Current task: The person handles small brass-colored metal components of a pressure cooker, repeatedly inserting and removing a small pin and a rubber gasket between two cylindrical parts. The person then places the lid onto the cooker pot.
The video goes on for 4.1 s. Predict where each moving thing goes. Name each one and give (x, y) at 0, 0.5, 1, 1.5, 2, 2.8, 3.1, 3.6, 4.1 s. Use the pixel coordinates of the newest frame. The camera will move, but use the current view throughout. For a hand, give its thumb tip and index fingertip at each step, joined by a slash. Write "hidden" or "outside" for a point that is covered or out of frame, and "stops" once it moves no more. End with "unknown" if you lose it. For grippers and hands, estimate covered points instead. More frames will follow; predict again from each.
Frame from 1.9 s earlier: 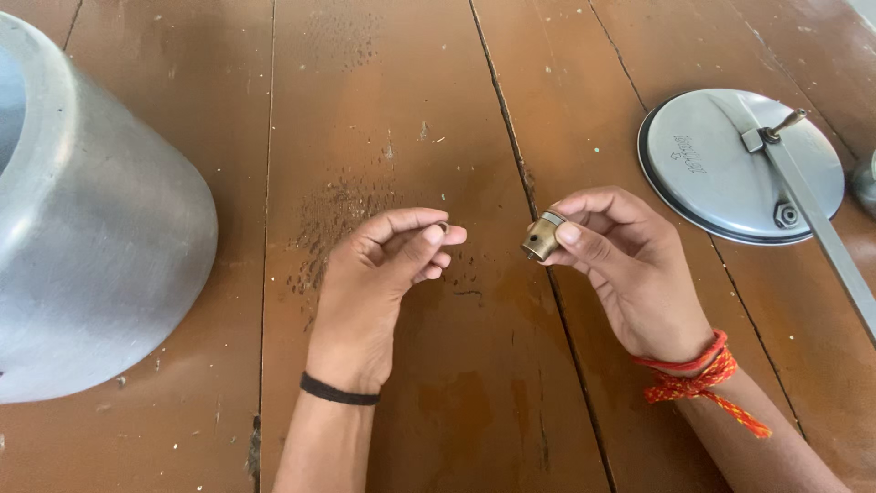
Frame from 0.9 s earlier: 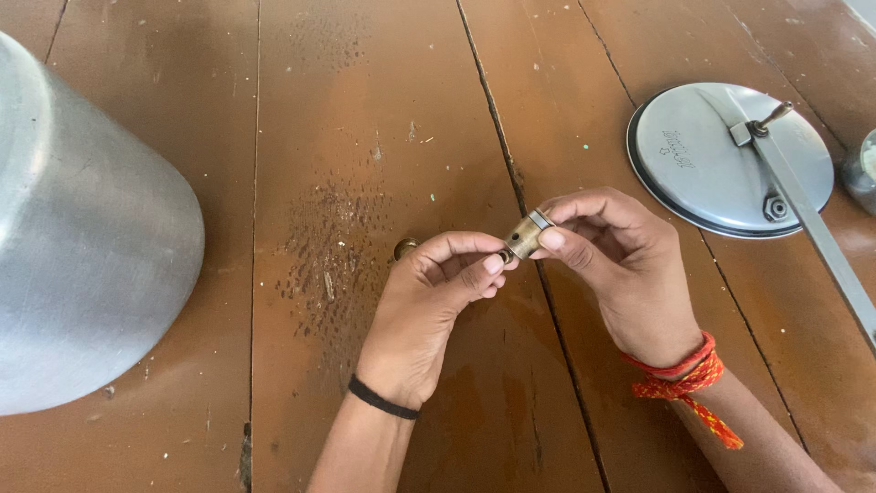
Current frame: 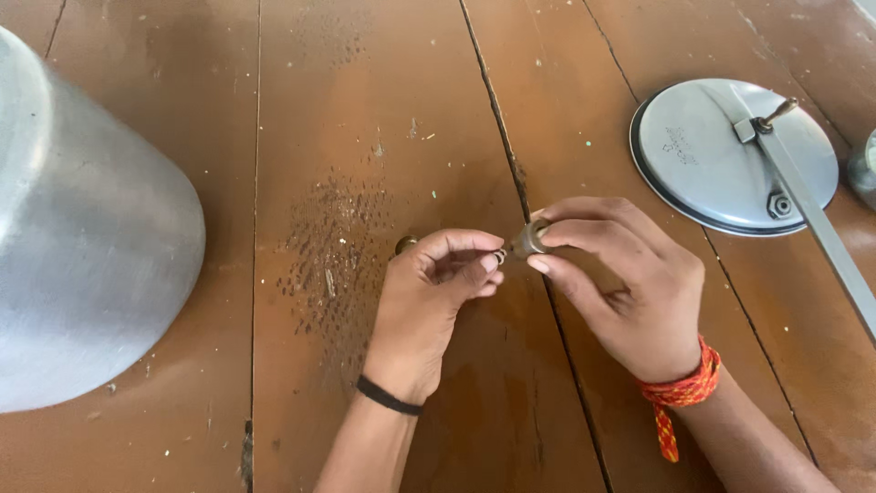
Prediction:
brass cylindrical valve body: (528, 240) (536, 230) (534, 231) (533, 232) (533, 232) (533, 233) (536, 233) (543, 227) (537, 232)
small metal ring: (500, 256) (509, 255) (510, 255) (511, 254) (514, 255) (515, 255) (517, 255) (519, 255) hidden
left hand: (494, 261)/(495, 244) (500, 257)/(503, 248) (500, 256)/(502, 246) (500, 258)/(503, 246) (509, 263)/(505, 245) (508, 260)/(504, 250) (509, 261)/(505, 247) (503, 248)/(508, 245) (411, 222)/(413, 203)
right hand: (541, 255)/(553, 234) (563, 235)/(560, 216) (559, 236)/(557, 219) (560, 238)/(555, 221) (559, 237)/(554, 221) (562, 235)/(558, 219) (570, 229)/(554, 217) (582, 215)/(563, 216) (551, 245)/(564, 229)

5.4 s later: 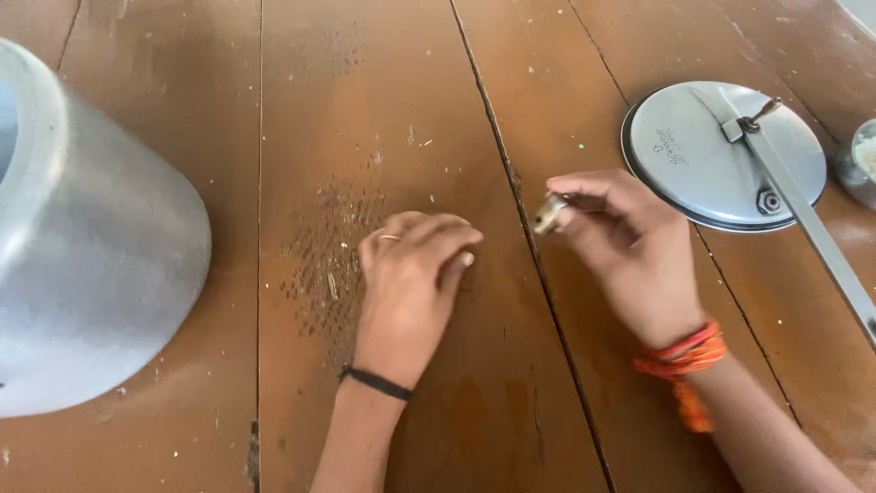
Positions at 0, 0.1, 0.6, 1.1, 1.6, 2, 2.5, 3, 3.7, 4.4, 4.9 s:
brass cylindrical valve body: (550, 214) (557, 213) (526, 226) (520, 239) (556, 211) (550, 232) (542, 239) (557, 233) (524, 267) (523, 280) (528, 286)
round brass valve cap: (405, 252) (405, 252) (405, 252) (408, 242) (496, 245) (477, 240) (474, 238) (474, 234) (467, 235) (467, 235) (503, 245)
left hand: (464, 259)/(475, 239) (439, 244)/(442, 219) (421, 271)/(405, 220) (415, 252)/(401, 223) (509, 263)/(497, 220) (490, 254)/(476, 221) (488, 253)/(472, 220) (487, 248)/(470, 218) (479, 249)/(462, 218) (480, 250)/(466, 219) (502, 259)/(512, 231)
right hand: (561, 218)/(556, 186) (579, 207)/(560, 186) (537, 233)/(534, 199) (533, 242)/(521, 211) (586, 204)/(564, 177) (546, 253)/(567, 198) (536, 257)/(558, 208) (552, 236)/(571, 174) (513, 286)/(537, 224) (511, 300)/(549, 245) (515, 307)/(552, 257)

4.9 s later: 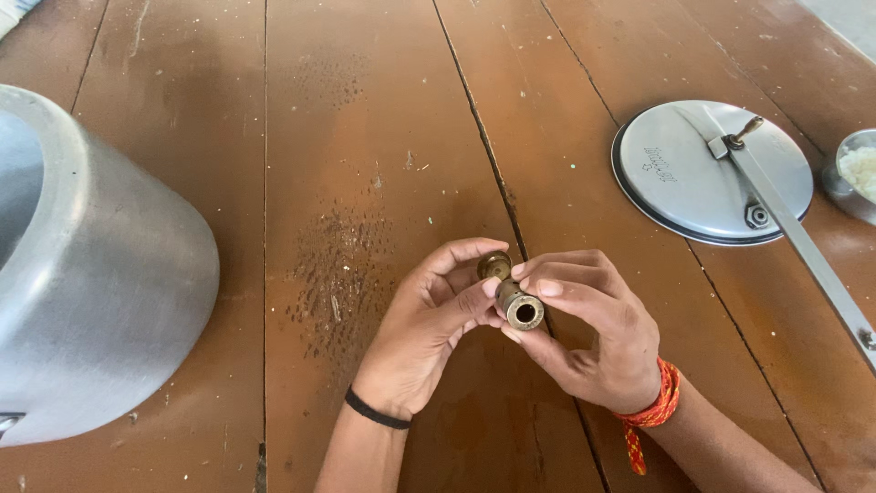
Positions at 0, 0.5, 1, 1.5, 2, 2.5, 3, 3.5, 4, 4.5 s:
brass cylindrical valve body: (519, 305) (528, 280) (512, 267) (521, 266) (538, 264) (548, 264) (553, 261) (551, 257) (549, 258) (564, 246)
round brass valve cap: (494, 266) (494, 264) (471, 255) (480, 260) (494, 261) (411, 250) (416, 262) (446, 253) (518, 268) (538, 260)
left hand: (494, 279)/(503, 251) (501, 284)/(501, 247) (486, 272)/(477, 237) (491, 276)/(484, 247) (508, 277)/(500, 246) (415, 265)/(407, 230) (412, 281)/(401, 227) (452, 268)/(445, 237) (506, 280)/(515, 252) (527, 281)/(529, 236)
right hand: (509, 324)/(539, 279) (528, 305)/(563, 235) (507, 298)/(505, 250) (509, 291)/(511, 254) (527, 281)/(538, 240) (541, 278)/(551, 238) (543, 273)/(557, 235) (540, 272)/(554, 233) (532, 275)/(548, 234) (539, 260)/(561, 217)

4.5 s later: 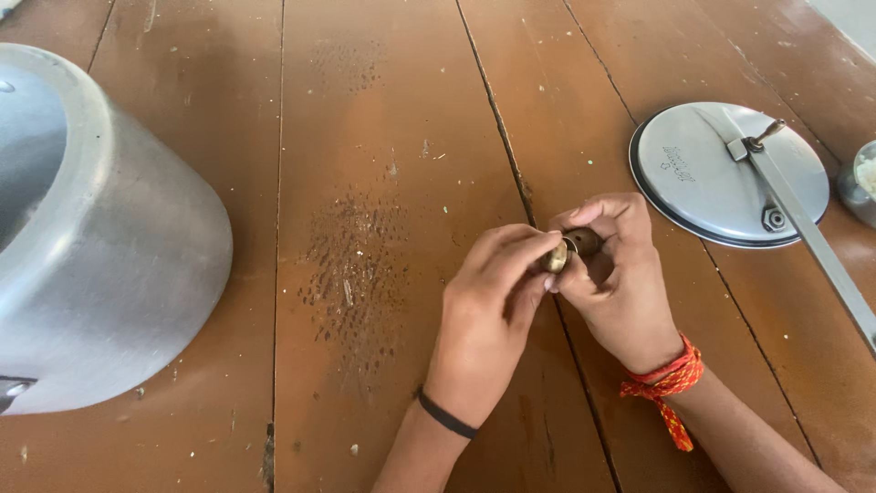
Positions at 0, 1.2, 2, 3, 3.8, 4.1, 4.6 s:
brass cylindrical valve body: (582, 244) (557, 238) (552, 235) (550, 240) (548, 250) stops
round brass valve cap: (557, 256) (535, 252) (539, 245) (560, 228) hidden hidden hidden
small metal ring: hidden hidden hidden hidden hidden (481, 273) (516, 259)
left hand: (544, 277)/(550, 231) (527, 267)/(536, 241) (548, 264)/(529, 232) (485, 253)/(502, 214) (471, 278)/(478, 271) (474, 274)/(476, 269) (514, 265)/(517, 246)
right hand: (555, 257)/(580, 215) (563, 255)/(547, 214) (565, 254)/(547, 198) (564, 254)/(559, 190) (559, 262)/(536, 238) (553, 267)/(529, 239) (550, 266)/(528, 237)

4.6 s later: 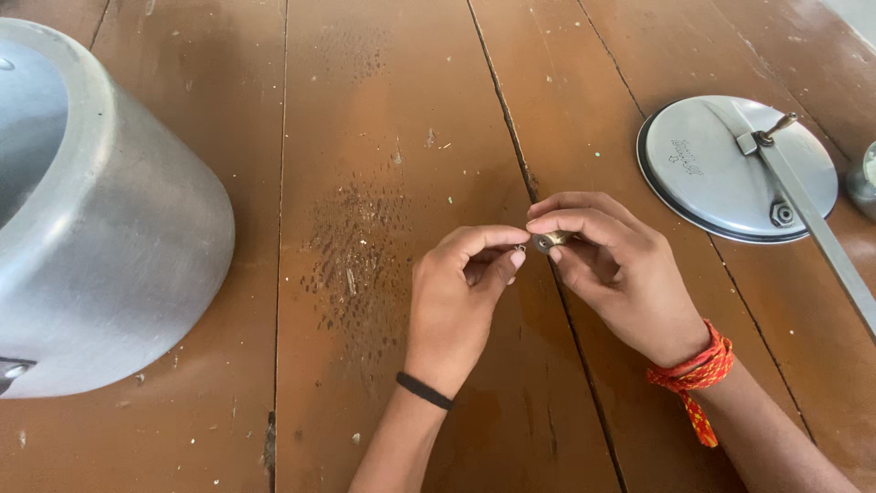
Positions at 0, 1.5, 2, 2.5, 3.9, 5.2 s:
brass cylindrical valve body: (550, 240) (561, 212) (747, 207) hidden hidden (630, 429)
round brass valve cap: hidden hidden (682, 221) (839, 182) hidden (577, 356)
left hand: (520, 254)/(524, 234) (523, 246)/(527, 225) (627, 251)/(615, 207) (732, 226)/(699, 174) outside/(847, 86) (560, 380)/(575, 319)
right hand: (556, 255)/(534, 225) (559, 252)/(533, 222) (712, 265)/(730, 163) unknown

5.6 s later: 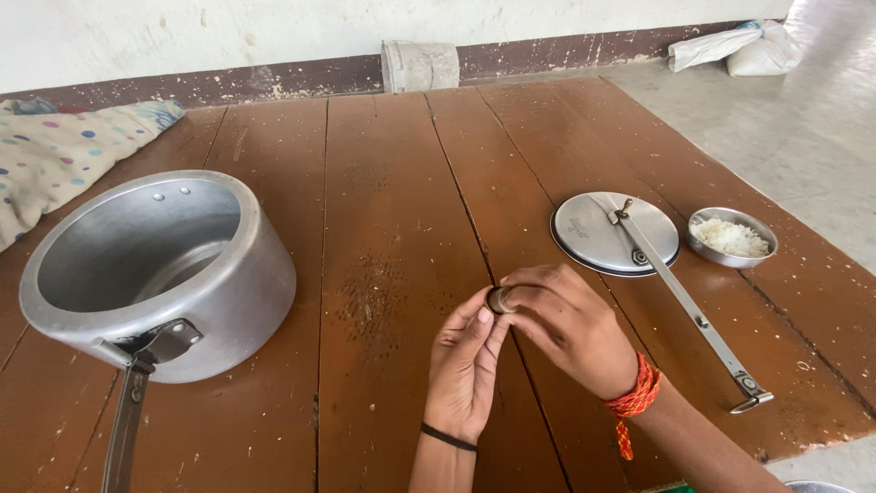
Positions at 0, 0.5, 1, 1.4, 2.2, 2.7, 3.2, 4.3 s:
brass cylindrical valve body: (501, 300) (517, 304) (500, 323) (500, 325) (494, 320) (490, 318) (503, 305) (547, 296)
round brass valve cap: (493, 299) (506, 312) (491, 325) (491, 327) (485, 327) (450, 325) hidden (465, 319)
left hand: (484, 312)/(493, 290) (494, 323)/(499, 308) (484, 333)/(483, 319) (478, 332)/(480, 316) (464, 330)/(473, 322) (461, 333)/(453, 322) (459, 335)/(465, 301) (450, 357)/(450, 348)
right hand: (512, 321)/(514, 298) (534, 309)/(525, 300) (518, 322)/(505, 319) (516, 322)/(496, 320) (513, 320)/(500, 317) (509, 317)/(497, 314) (524, 304)/(502, 305) (564, 292)/(545, 283)

